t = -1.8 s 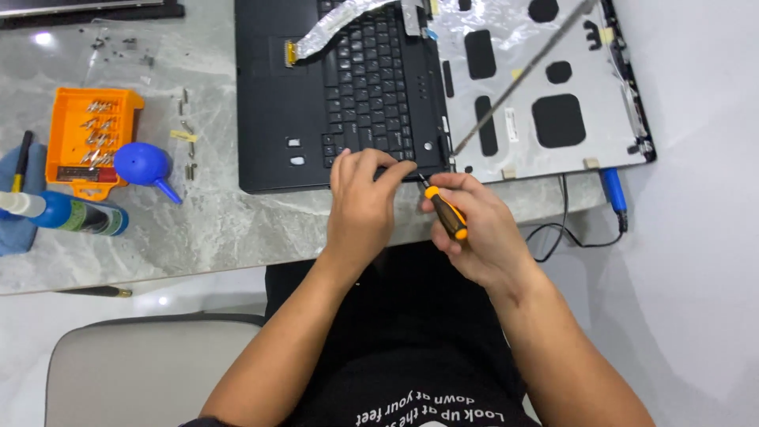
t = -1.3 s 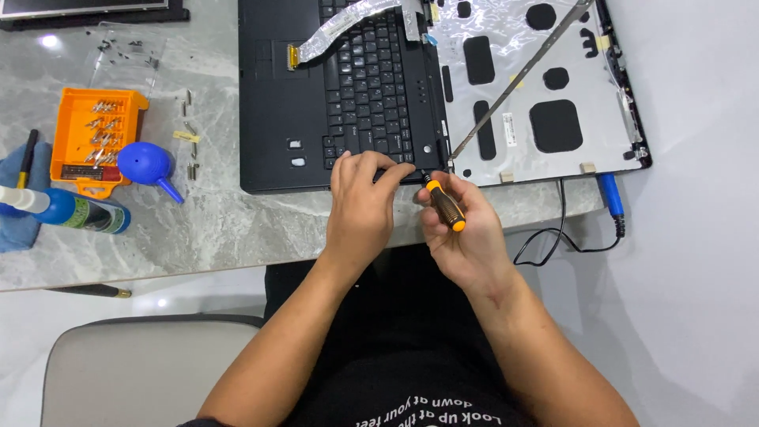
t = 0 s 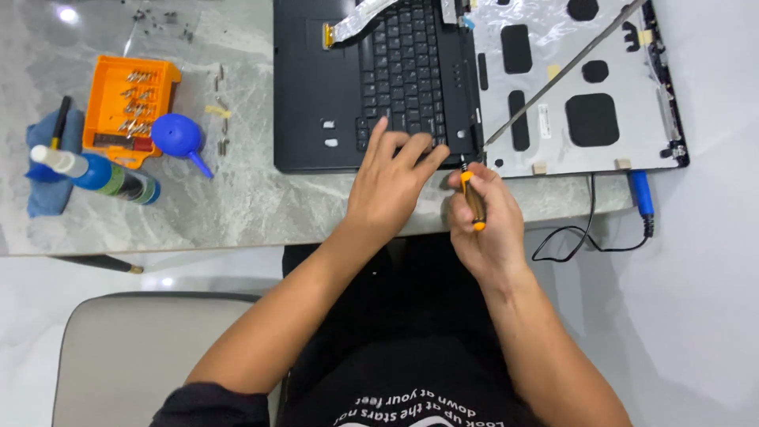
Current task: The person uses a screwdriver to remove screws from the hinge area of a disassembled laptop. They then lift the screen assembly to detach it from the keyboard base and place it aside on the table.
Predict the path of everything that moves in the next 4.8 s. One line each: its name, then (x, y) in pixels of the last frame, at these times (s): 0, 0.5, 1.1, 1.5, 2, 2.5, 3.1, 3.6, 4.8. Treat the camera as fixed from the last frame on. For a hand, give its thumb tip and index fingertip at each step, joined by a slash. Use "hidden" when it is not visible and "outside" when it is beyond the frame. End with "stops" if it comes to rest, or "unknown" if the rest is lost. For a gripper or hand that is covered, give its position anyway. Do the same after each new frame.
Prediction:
orange and black screwdriver: (472, 197) (485, 217) (530, 189) (531, 181) (534, 163) (547, 145) (575, 133) (572, 128) (511, 135)
left hand: (425, 157)/(439, 151) (423, 164)/(441, 151) (455, 148)/(476, 117) (474, 144)/(491, 136) (496, 135)/(498, 138) (493, 146)/(500, 105) (499, 122)/(493, 118) (511, 135)/(494, 120) (481, 150)/(485, 119)
right hand: (474, 178)/(474, 171) (489, 204)/(476, 178) (517, 188)/(517, 157) (517, 177)/(514, 155) (522, 167)/(524, 144) (534, 138)/(526, 134) (536, 129)/(527, 134) (534, 124)/(522, 126) (496, 136)/(494, 141)

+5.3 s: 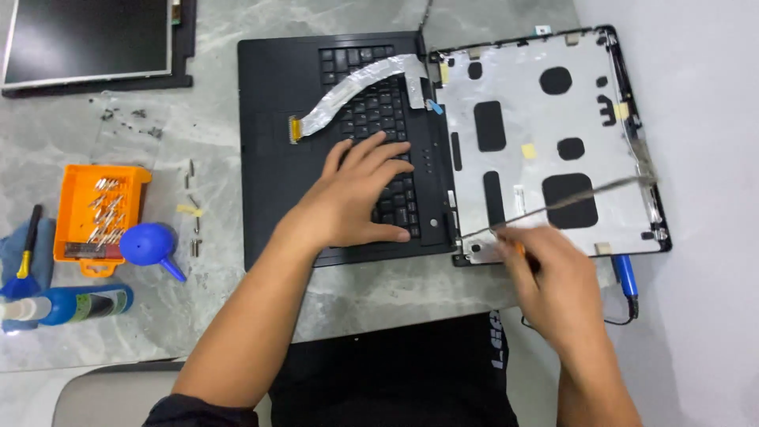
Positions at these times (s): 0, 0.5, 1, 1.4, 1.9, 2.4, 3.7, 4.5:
orange and black screwdriver: (521, 250) (466, 285) (464, 260) (470, 256) (471, 258) (504, 294) (543, 200) (536, 126)
black laptop keyboard base: (342, 149) (342, 149) (342, 149) (342, 149) (342, 149) (342, 149) (331, 202) (332, 199)
foil-lined laptop screen cover: (548, 148) (548, 148) (548, 148) (548, 148) (548, 148) (548, 148) (492, 57) (464, 35)
left hand: (407, 244)/(407, 172) (403, 254)/(402, 155) (402, 239)/(401, 158) (402, 239)/(403, 156) (396, 228)/(400, 154) (331, 87)/(306, 20) (219, 119)/(203, 128) (212, 116)/(188, 125)
right hand: (501, 248)/(498, 237) (442, 275)/(441, 275) (436, 243)/(451, 233) (442, 237)/(449, 236) (447, 243)/(451, 237) (486, 266)/(486, 287) (553, 161)/(557, 125) (542, 78)/(536, 59)

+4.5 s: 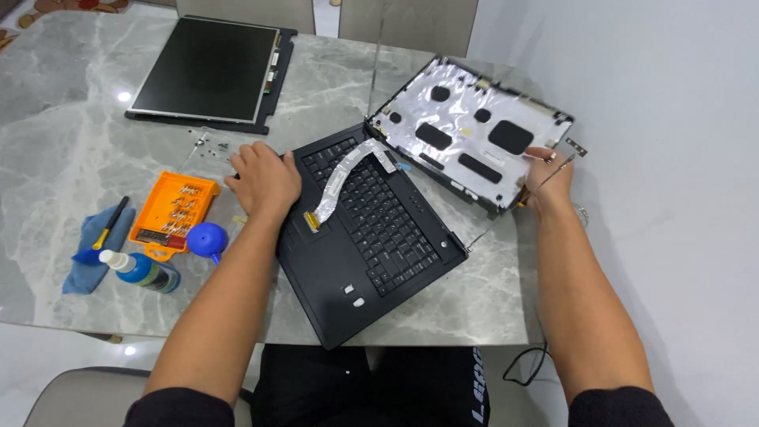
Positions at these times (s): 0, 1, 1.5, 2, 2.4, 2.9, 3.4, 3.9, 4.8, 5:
black laptop keyboard base: (359, 228) (358, 229) (360, 229) (356, 232) (355, 232) (355, 231) (354, 232) (354, 231) (365, 220) (371, 215)
foil-lined laptop screen cover: (472, 130) (460, 134) (462, 134) (465, 119) (457, 114) (450, 117) stops
left hand: (287, 152)/(266, 156) (299, 163)/(283, 153) (301, 164)/(283, 153) (302, 165)/(283, 153) (300, 165)/(283, 153) (299, 165)/(282, 153) (299, 165)/(282, 152) (297, 165)/(281, 152) (294, 166)/(273, 158) (293, 166)/(271, 159)
right hand: (527, 165)/(523, 152) (522, 163)/(520, 165) (528, 176)/(539, 164) (511, 168)/(511, 160) (506, 164)/(509, 158) (526, 160)/(535, 149) (510, 180)/(514, 163) (513, 180)/(530, 169) (477, 208)/(475, 216) (479, 190)/(478, 195)

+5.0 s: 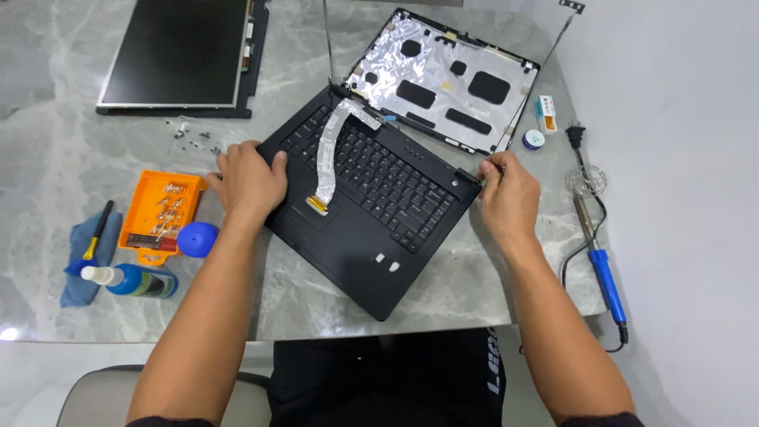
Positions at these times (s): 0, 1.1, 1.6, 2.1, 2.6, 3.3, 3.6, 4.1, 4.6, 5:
orange and black screwdriver: hidden (504, 160) (520, 176) (516, 174) (521, 162) (515, 170) stops
black laptop keyboard base: (369, 199) (395, 218) (396, 213) (391, 213) stops
left hand: (280, 153)/(256, 147) (316, 214)/(284, 207) (446, 170)/(451, 150) (457, 169)/(453, 156) (456, 168)/(456, 155) (463, 166)/(453, 152) (452, 173)/(442, 125) (453, 170)/(442, 150) (452, 169)/(440, 150) (464, 170)/(441, 142)
right hand: (485, 162)/(484, 168) (470, 170)/(489, 149) (488, 177)/(497, 156) (489, 171)/(491, 153) (499, 151)/(497, 149) (498, 166)/(496, 152) (490, 174)/(492, 151) (497, 170)/(502, 150) (497, 174)/(503, 157) (491, 177)/(496, 164)

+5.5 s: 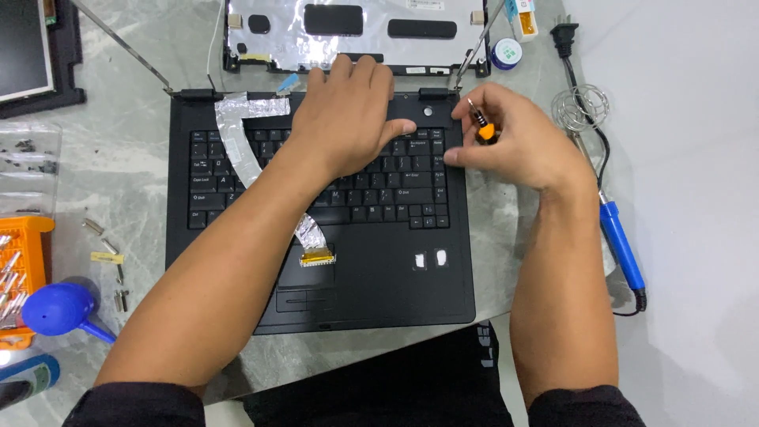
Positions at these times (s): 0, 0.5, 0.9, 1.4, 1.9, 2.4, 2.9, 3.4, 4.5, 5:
orange and black screwdriver: (485, 130) (495, 109) (503, 96) (469, 91) (471, 89) (496, 77) (483, 87) (482, 81) (483, 147) (477, 137)
left hand: (414, 122)/(382, 95) (415, 121)/(385, 99) (415, 123)/(384, 100) (414, 125)/(388, 95) (413, 124)/(403, 93) (410, 125)/(409, 87) (410, 115)/(410, 94) (424, 134)/(412, 94) (420, 126)/(401, 109) (387, 126)/(399, 94)
right hand: (450, 157)/(456, 122) (480, 108)/(470, 96) (485, 88)/(468, 70) (436, 94)/(440, 95) (432, 94)/(437, 91) (491, 80)/(501, 76) (453, 84)/(458, 81) (454, 78)/(461, 79) (473, 151)/(468, 126) (466, 138)/(461, 120)

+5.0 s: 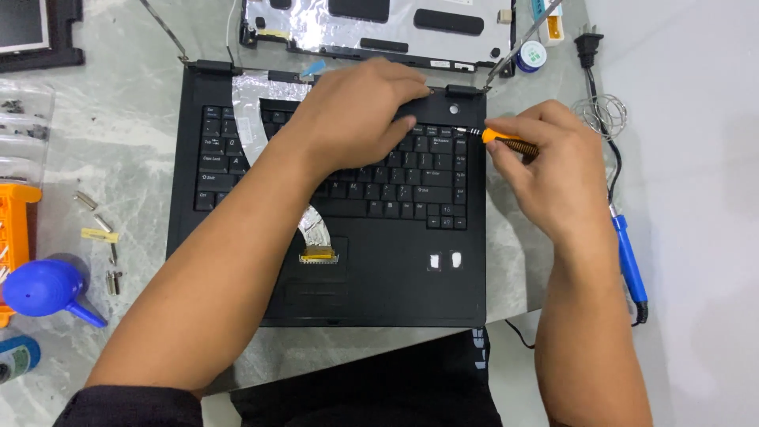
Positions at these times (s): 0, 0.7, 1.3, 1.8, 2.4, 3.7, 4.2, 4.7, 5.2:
orange and black screwdriver: (503, 140) (467, 134) (466, 137) (446, 159) (454, 156) (494, 163) (529, 144) (514, 122) (494, 108)
left hand: (410, 121)/(424, 89) (386, 103)/(426, 91) (394, 126)/(406, 95) (396, 124)/(403, 96) (397, 131)/(425, 98) (430, 133)/(401, 80) (431, 127)/(395, 89) (431, 125)/(399, 93) (425, 121)/(399, 95)
right hand: (492, 141)/(488, 122) (465, 135)/(460, 119) (460, 144)/(444, 119) (445, 170)/(443, 142) (453, 163)/(447, 142) (490, 167)/(495, 155) (520, 146)/(511, 126) (506, 130)/(512, 123) (505, 113)/(494, 105)

